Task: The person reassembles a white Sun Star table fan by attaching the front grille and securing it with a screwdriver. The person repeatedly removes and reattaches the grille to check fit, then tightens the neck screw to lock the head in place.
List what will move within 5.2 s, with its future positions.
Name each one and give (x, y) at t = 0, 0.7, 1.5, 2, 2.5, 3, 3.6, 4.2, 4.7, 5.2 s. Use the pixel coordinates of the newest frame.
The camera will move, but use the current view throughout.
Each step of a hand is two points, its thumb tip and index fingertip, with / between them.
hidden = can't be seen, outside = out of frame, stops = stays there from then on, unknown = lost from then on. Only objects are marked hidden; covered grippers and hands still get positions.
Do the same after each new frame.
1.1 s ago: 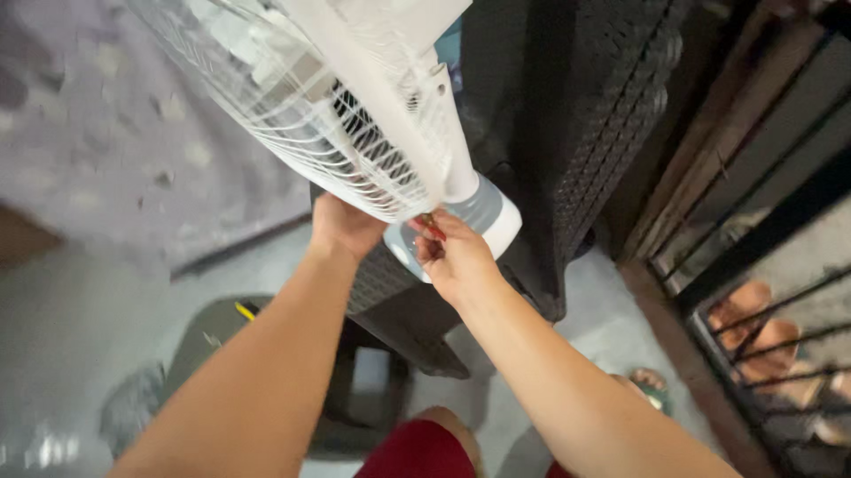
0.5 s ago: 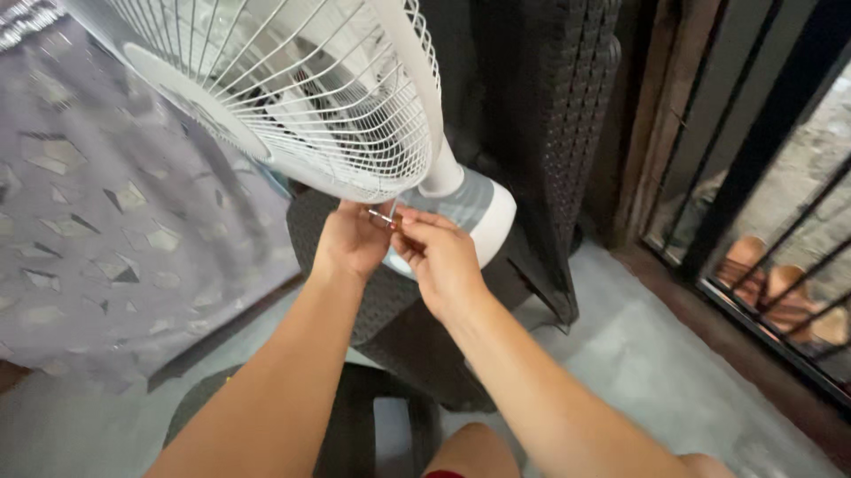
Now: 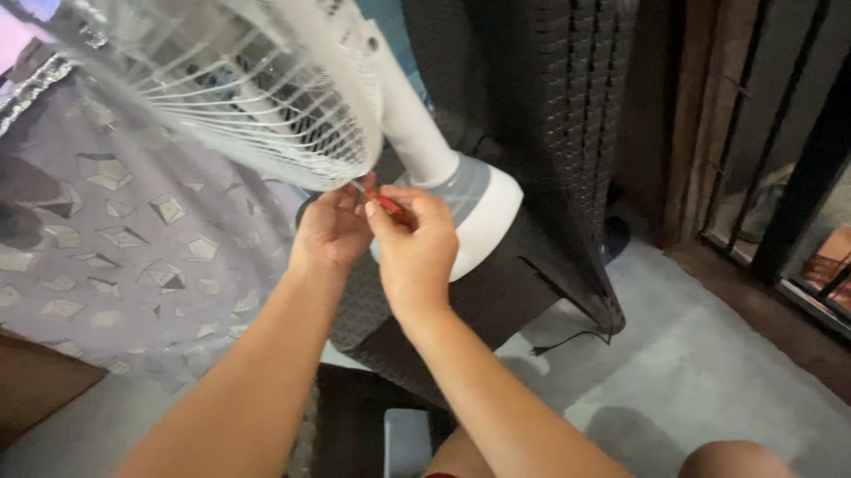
white Sun Star table fan: (339, 100) (325, 128) (312, 125) (317, 131) (314, 127) (224, 77) (188, 78) (280, 81) (251, 96) (307, 157)
small red-handled screwdriver: (380, 200) (368, 207) (352, 204) (355, 198) (379, 193) hidden hidden (344, 64) (314, 50) (348, 118)
left hand: (341, 176)/(354, 168) (316, 190)/(337, 185) (310, 189)/(320, 186) (303, 191)/(318, 182) (291, 209)/(321, 188) (49, 118)/(93, 192) (104, 255)/outside (164, 185)/(257, 208) (181, 183)/(242, 144) (245, 226)/(302, 202)
right hand: (373, 204)/(386, 193) (362, 208)/(369, 193) (335, 203)/(345, 193) (322, 199)/(345, 195) (368, 193)/(373, 202) (377, 111)/(379, 108) (333, 108)/(349, 114) (314, 97)/(347, 84) (302, 109)/(337, 76) (343, 162)/(371, 128)

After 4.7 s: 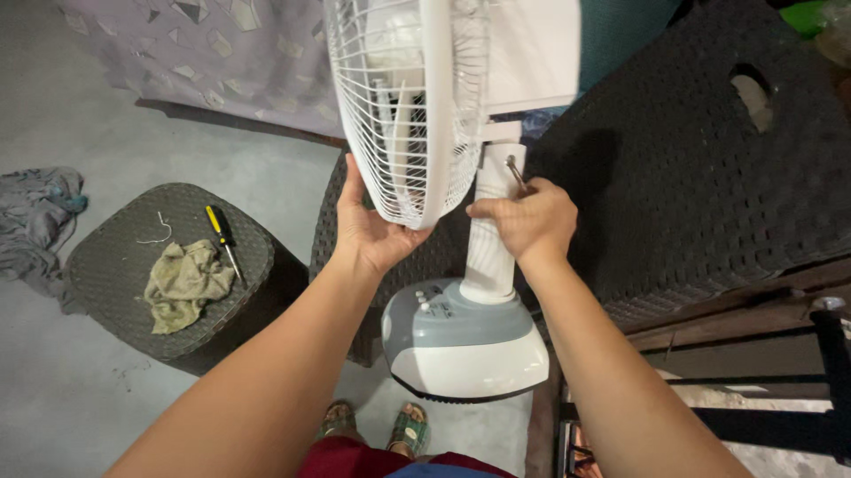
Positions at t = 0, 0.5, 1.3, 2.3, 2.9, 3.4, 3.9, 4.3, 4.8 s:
white Sun Star table fan: (452, 153) (434, 195) (450, 202) (459, 198) (456, 210) (462, 207) (466, 210) (470, 207) (463, 209)
small red-handled screwdriver: (521, 182) (486, 211) (494, 241) (486, 251) (460, 258) (462, 257) (460, 256) (462, 258) (449, 256)
left hand: (343, 155)/(408, 160) (346, 193)/(395, 205) (382, 192)/(413, 205) (401, 238)/(410, 233) (399, 242)/(408, 241) (404, 242)/(411, 241) (409, 249)/(414, 246) stops
right hand: (474, 210)/(513, 206) (454, 242)/(490, 226) (455, 252)/(470, 252) (484, 258)/(489, 264) (457, 263)/(463, 258) (465, 263)/(463, 247) (460, 264)/(462, 256) (452, 260)/(466, 259) (464, 251)/(465, 253)

